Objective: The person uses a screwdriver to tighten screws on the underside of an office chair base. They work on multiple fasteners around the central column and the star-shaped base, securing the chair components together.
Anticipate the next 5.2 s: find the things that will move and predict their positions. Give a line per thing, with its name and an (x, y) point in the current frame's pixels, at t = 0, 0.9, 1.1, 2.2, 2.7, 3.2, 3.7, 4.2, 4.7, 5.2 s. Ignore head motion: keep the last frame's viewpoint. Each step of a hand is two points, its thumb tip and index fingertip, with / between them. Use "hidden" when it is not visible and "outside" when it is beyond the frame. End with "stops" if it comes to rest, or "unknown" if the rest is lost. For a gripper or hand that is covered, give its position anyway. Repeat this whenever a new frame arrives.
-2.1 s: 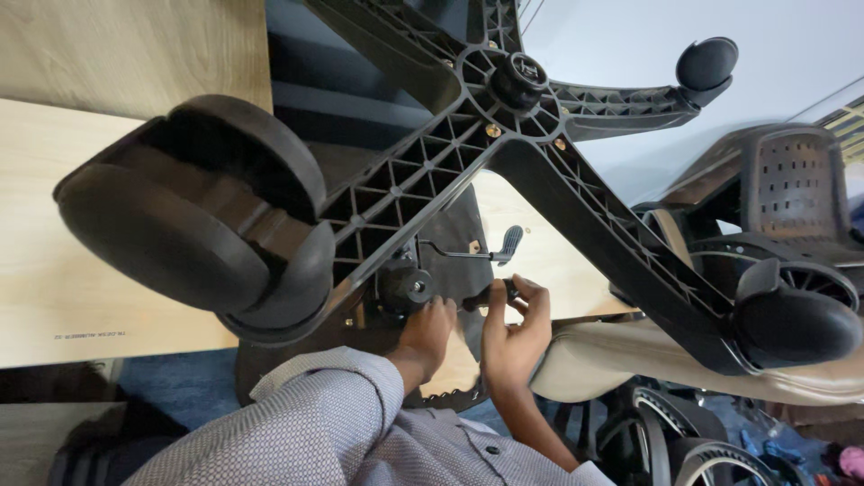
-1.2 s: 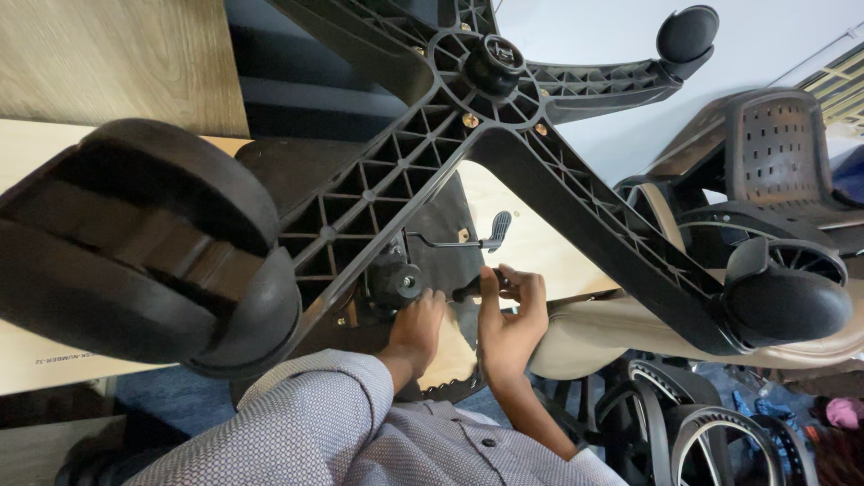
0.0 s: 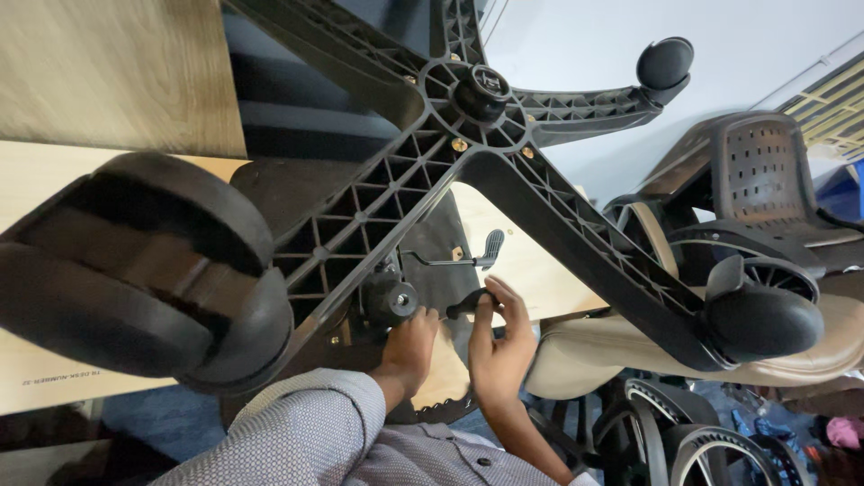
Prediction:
black-handled screwdriver: (470, 302) (463, 305) (466, 305) (464, 311) (454, 308) (453, 309) (454, 309) (460, 308) (466, 308) (458, 311)
left hand: (427, 327)/(430, 325) (419, 336)/(427, 326) (422, 334)/(427, 326) (423, 345)/(424, 328) (425, 346)/(429, 323) (425, 345)/(428, 325) (425, 347)/(427, 323) stops
right hand: (483, 297)/(487, 281) (477, 293)/(493, 289) (481, 299)/(497, 289) (481, 294)/(490, 297) (464, 298)/(480, 290) (461, 295)/(481, 296) (463, 293)/(478, 294) (471, 288)/(491, 290) (479, 289)/(498, 287) (470, 297)/(487, 295)

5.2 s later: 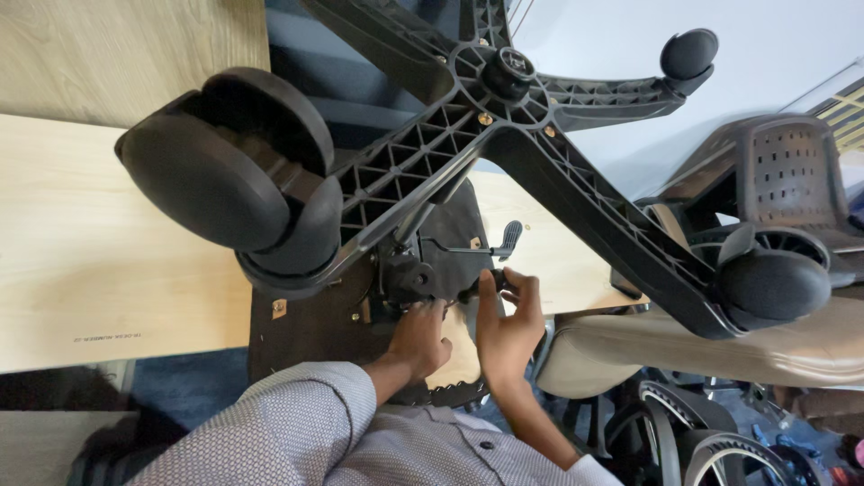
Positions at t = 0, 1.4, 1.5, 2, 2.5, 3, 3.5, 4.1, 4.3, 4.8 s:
black-handled screwdriver: (475, 289) (476, 287) (478, 282) (480, 282) (481, 283) (472, 289) (468, 294) (613, 230) (657, 175) (673, 74)
small metal bolt: hidden hidden hidden hidden hidden (412, 320) (377, 309) (302, 285) stops
left hand: (443, 338)/(441, 315) (445, 311)/(447, 307) (448, 309)/(450, 297) (444, 309)/(447, 303) (444, 310)/(447, 302) (406, 324)/(411, 316) (245, 204)/(278, 188) (427, 129)/(432, 104) (447, 150)/(455, 120) (409, 97)/(417, 76)
right hand: (486, 276)/(503, 275) (491, 272)/(503, 275) (492, 277)/(505, 267) (494, 276)/(512, 269) (495, 275)/(507, 266) (483, 280)/(502, 267) (486, 280)/(507, 265) (694, 224)/(720, 199) (787, 174)/(791, 131) (803, 65)/(795, 11)

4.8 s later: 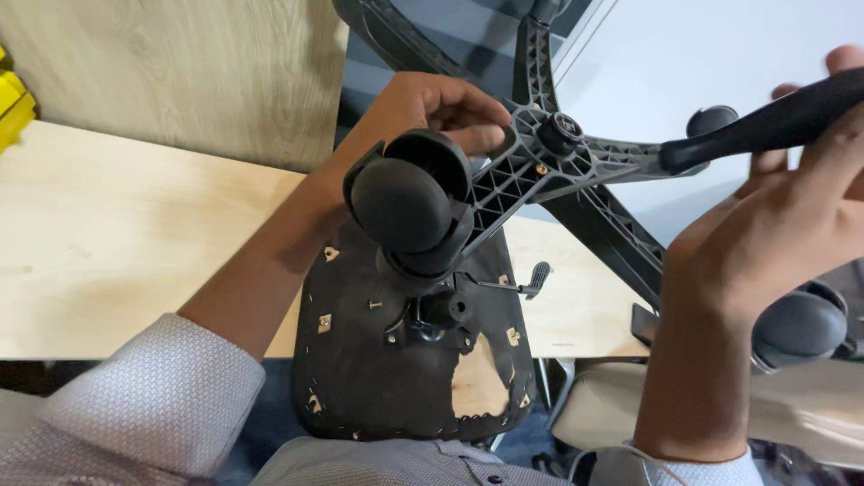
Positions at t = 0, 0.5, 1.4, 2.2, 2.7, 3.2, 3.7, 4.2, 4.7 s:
black-handled screwdriver: (729, 139) (698, 65) (665, 42) (676, 38) (681, 53) (673, 66) (668, 79) (662, 64) (673, 69)
brass screw: (541, 169) (564, 153) (545, 166) (540, 163) (549, 158) (542, 170) (547, 166) (551, 173) (559, 168)
left hand: (498, 142)/(501, 125) (563, 166)/(572, 144) (550, 175)/(560, 156) (542, 168)/(553, 158) (553, 166)/(561, 156) (542, 175)/(545, 176) (548, 176)/(541, 175) (550, 182)/(549, 176) (563, 172)/(564, 164)
right hand: (849, 142)/(840, 97) (802, 25)/outside outside outside outside (759, 1)/outside (755, 15)/(781, 10) (753, 7)/outside (771, 24)/outside

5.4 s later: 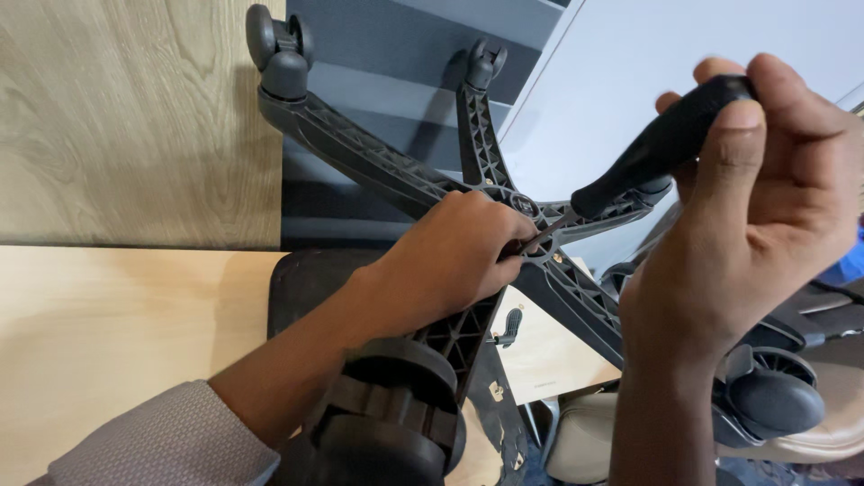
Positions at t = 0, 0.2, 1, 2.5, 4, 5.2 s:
black-handled screwdriver: (632, 169) (628, 176) (622, 179) (616, 194) (630, 190) (632, 183)
left hand: (524, 263)/(532, 249) (528, 255)/(533, 242) (516, 264)/(524, 244) (516, 263)/(527, 243) (516, 260)/(518, 239) (516, 261)/(515, 244)
right hand: (719, 121)/(742, 94) (716, 113)/(742, 89) (716, 125)/(733, 109) (690, 140)/(721, 117) (731, 130)/(741, 112) (725, 144)/(740, 129)

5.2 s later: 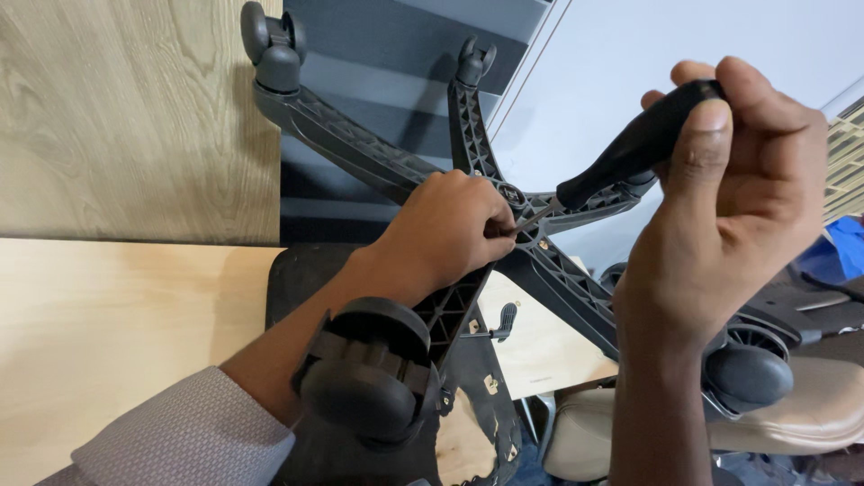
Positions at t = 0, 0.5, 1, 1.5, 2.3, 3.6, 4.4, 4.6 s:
black-handled screwdriver: (614, 162) (600, 171) (599, 160) (601, 159) (590, 162) (599, 163) (612, 186) (611, 177)
right hand: (699, 121)/(714, 108) (682, 123)/(702, 118) (697, 123)/(721, 99) (685, 139)/(716, 107) (669, 118)/(686, 93) (685, 85)/(700, 76) (691, 112)/(711, 106) (697, 119)/(707, 106)

